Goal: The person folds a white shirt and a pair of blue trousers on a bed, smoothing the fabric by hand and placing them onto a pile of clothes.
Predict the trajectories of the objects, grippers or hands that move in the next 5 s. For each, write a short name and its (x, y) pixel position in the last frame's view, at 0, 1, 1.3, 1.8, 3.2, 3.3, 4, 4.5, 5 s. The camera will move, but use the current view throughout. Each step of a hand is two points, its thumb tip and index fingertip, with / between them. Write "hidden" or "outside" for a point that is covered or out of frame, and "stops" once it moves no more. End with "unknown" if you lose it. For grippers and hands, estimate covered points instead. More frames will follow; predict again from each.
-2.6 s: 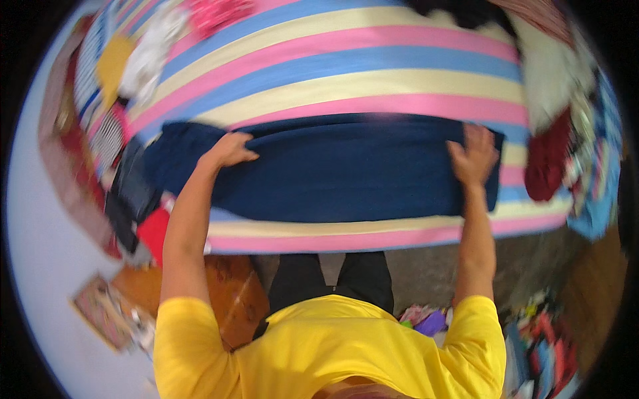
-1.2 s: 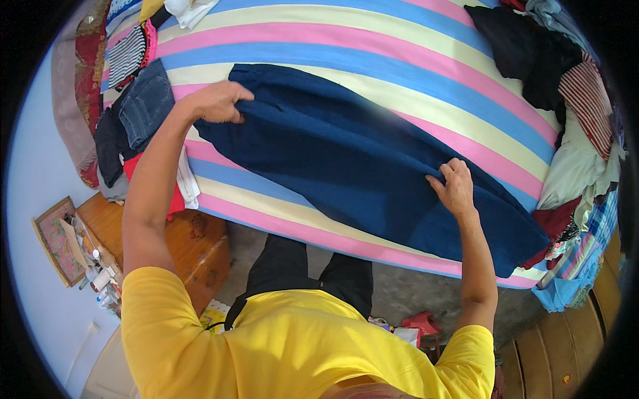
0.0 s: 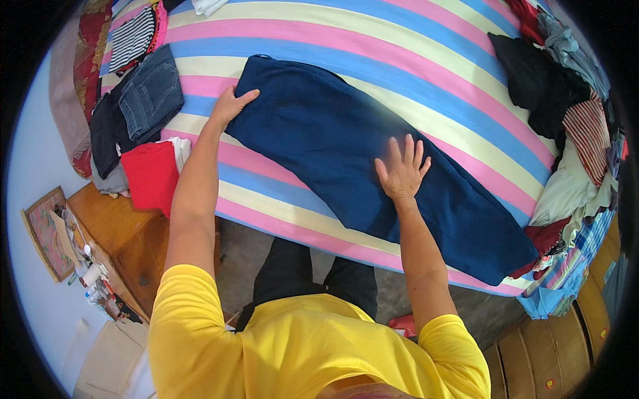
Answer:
navy blue trousers: (361, 160) (367, 182) (378, 187) (409, 191) (438, 212) (437, 212) (384, 186) (361, 172) (338, 166)
left hand: (257, 92)/(246, 90) (249, 106)/(249, 87) (297, 131)/(310, 112) (350, 170)/(358, 145) (455, 179)/(456, 173) (456, 178)/(457, 172) (463, 218)/(474, 198) (315, 177)/(297, 159) (282, 182)/(282, 177)
right hand: (377, 161)/(392, 140) (413, 164)/(414, 154) (436, 160)/(437, 155) (392, 210)/(402, 191) (507, 210)/(514, 204) (508, 209)/(513, 204) (493, 231)/(496, 230) (498, 228)/(498, 227) (451, 209)/(464, 199)

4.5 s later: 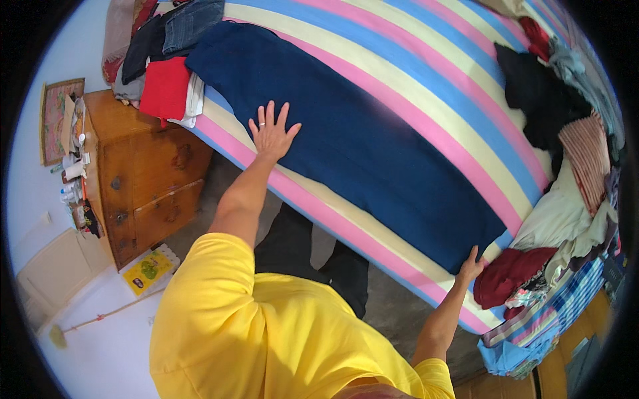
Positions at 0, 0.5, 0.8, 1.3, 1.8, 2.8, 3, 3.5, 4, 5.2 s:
navy blue trousers: (344, 135) (324, 120) (317, 115) (322, 114) (320, 122) (293, 101) (288, 98) (289, 99) (346, 139) (327, 124)
left hand: (301, 125)/(290, 103) (270, 124)/(273, 124) (262, 139)/(268, 142) (307, 154)/(311, 146) (294, 150)/(281, 144) (267, 156)/(259, 147) (235, 86)/(233, 90) (235, 91)/(214, 85) (277, 116)/(274, 93) (355, 174)/(358, 150)
right hand: (476, 246)/(476, 247) (425, 192)/(441, 184) (358, 147)/(371, 129) (365, 150)/(377, 132) (368, 148)/(379, 128) (304, 84)/(314, 64) (307, 87)/(317, 67) (304, 90)/(313, 70) (288, 89)/(297, 67) (445, 217)/(450, 198)

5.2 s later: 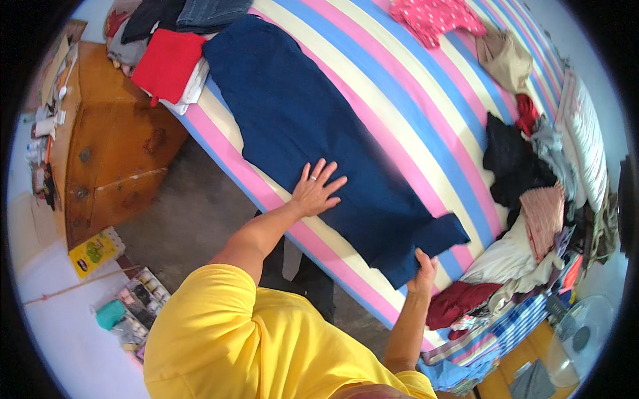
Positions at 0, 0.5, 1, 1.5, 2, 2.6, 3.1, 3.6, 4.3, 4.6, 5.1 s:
navy blue trousers: (324, 150) (275, 107) (285, 103) (284, 108) (325, 162) (375, 217) (373, 215) (367, 211) (367, 207) (363, 206) (376, 216)
left hand: (337, 200)/(344, 179) (321, 219)/(328, 212) (309, 216)/(309, 216) (312, 205)/(308, 200) (354, 271)/(335, 280) (370, 205)/(388, 189) (357, 173)/(375, 160) (330, 215)/(348, 200) (323, 171)/(318, 160) (355, 202)/(370, 182) (372, 253)/(389, 240)
right hand: (416, 252)/(422, 237) (261, 57)/(282, 42) (313, 65)/(317, 63) (363, 146)/(372, 143) (411, 214)/(411, 218) (391, 218)/(407, 210) (430, 238)/(445, 236) (367, 246)/(386, 242) (401, 275)/(418, 278) (402, 277)/(409, 282) (407, 297)/(417, 282)

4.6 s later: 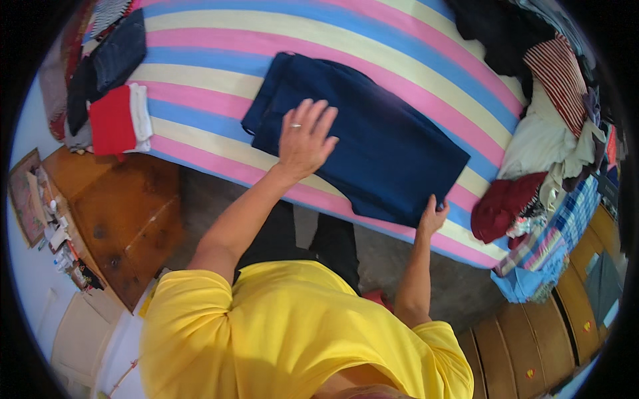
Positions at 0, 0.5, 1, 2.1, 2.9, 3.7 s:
navy blue trousers: (359, 135) (367, 141) (369, 154) (318, 111) (299, 122) (304, 122)
left hand: (330, 138)/(331, 109) (382, 182)/(395, 161) (383, 141)/(390, 115) (336, 181)/(339, 148) (292, 177)/(294, 155) (271, 121)/(261, 94)
right hand: (432, 195)/(443, 198) (436, 220)/(445, 198) (418, 223)/(423, 194) (301, 142)/(310, 106) (291, 109)/(299, 85) (321, 88)/(339, 65)

